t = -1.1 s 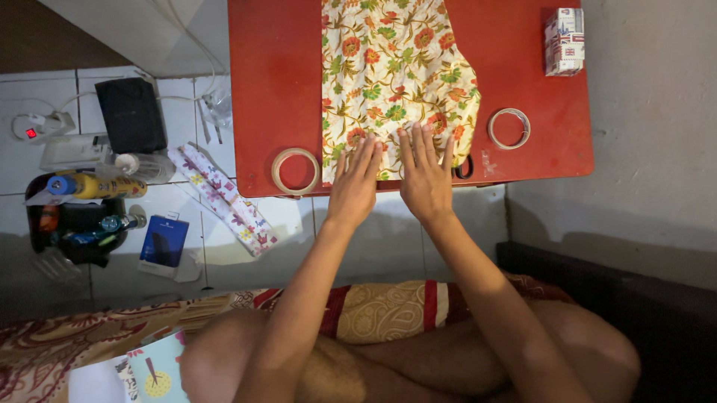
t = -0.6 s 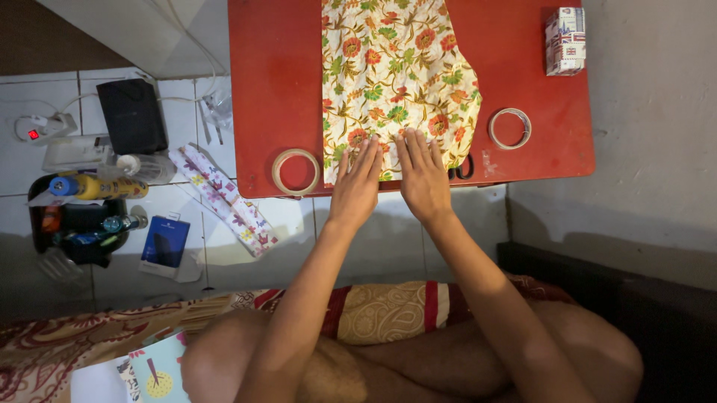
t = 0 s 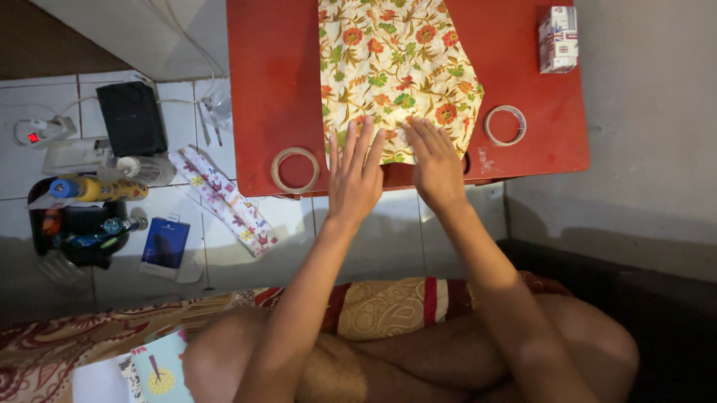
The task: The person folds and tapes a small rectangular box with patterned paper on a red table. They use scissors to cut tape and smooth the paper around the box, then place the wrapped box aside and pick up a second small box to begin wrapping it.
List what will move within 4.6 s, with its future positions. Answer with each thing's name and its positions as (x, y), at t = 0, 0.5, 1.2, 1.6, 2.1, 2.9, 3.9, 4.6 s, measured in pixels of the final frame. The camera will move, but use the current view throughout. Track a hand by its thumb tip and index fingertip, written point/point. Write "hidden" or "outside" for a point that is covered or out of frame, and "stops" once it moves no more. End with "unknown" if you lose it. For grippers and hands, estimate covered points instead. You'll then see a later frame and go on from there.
floral wrapping paper with white back: (395, 78) (438, 49) (361, 85) (356, 85) (357, 83) (349, 86) (369, 85) (374, 87)
small red box with flower print: hidden (397, 106) hidden hidden hidden (435, 144) (382, 121) (377, 115)
left hand: (372, 163)/(380, 131) (380, 162)/(365, 126) (380, 176)/(373, 147) (383, 172)/(372, 140) (367, 169)/(370, 130) (375, 173)/(366, 131) (353, 174)/(356, 142) (365, 186)/(359, 130)
right hand: (422, 150)/(409, 125) (466, 117)/(454, 107) (414, 147)/(400, 140) (446, 142)/(432, 122) (390, 134)/(413, 113) (410, 158)/(455, 146) (400, 149)/(408, 101) (404, 139)/(403, 90)

